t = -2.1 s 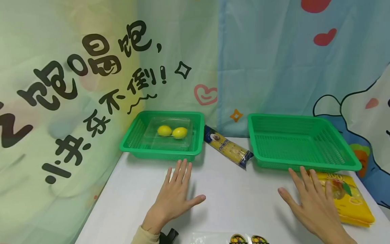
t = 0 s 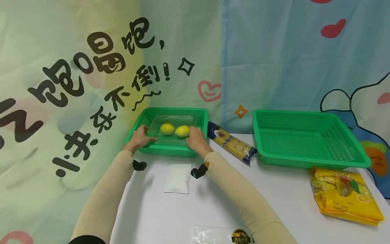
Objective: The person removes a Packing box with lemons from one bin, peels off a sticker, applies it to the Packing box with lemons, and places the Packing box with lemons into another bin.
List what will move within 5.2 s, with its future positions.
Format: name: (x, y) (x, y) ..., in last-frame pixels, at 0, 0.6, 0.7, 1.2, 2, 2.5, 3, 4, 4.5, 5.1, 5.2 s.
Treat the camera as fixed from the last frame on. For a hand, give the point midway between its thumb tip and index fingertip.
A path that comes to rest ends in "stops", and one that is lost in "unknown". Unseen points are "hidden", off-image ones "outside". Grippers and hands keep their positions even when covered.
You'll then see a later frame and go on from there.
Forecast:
clear plastic box with lemons: (172, 131) (170, 130) (169, 130) (169, 124) (174, 124) (181, 127) (194, 135) (224, 156) (230, 168) (234, 174) (234, 175)
left hand: (159, 133) (158, 132) (157, 132) (156, 129) (159, 128) (165, 132) (174, 140) (199, 165) (207, 177) (210, 182) (211, 183)
right hand: (194, 135) (194, 130) (193, 130) (193, 126) (202, 125) (211, 130) (225, 140) (259, 168) (266, 180) (268, 187) (267, 187)

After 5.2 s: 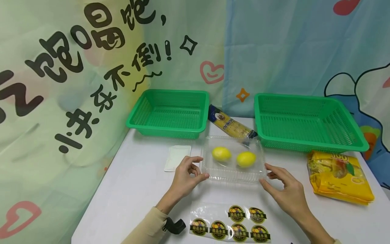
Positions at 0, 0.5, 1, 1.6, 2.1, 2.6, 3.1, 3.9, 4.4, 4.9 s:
round black and gold sticker: (236, 213) (236, 213) (236, 213) (234, 213) (237, 210) (237, 204) (237, 177) (233, 158) stops
left hand: (210, 166) (210, 169) (223, 211) (226, 215) (228, 218) (240, 208) (235, 178) (230, 159) (234, 159) (231, 162)
right hand: (266, 171) (264, 173) (237, 210) (234, 214) (240, 213) (235, 210) (245, 173) (241, 155) (241, 156) (243, 160)

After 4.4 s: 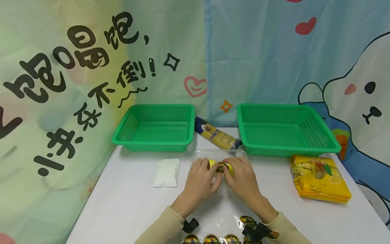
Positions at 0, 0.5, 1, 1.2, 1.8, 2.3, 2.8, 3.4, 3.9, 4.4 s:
clear plastic box with lemons: (221, 172) (221, 172) (221, 172) (220, 172) (227, 155) (258, 124) (274, 123) (276, 129) stops
round black and gold sticker: (221, 167) (220, 168) (221, 167) (220, 168) (225, 152) (257, 117) (276, 115) (278, 123) (279, 126) (279, 128)
left hand: (221, 167) (219, 171) (202, 166) (204, 171) (206, 157) (237, 124) (256, 122) (259, 131) (262, 135) (261, 143)
right hand: (228, 164) (229, 168) (247, 165) (245, 168) (255, 154) (288, 122) (305, 119) (302, 127) (301, 130) (300, 132)

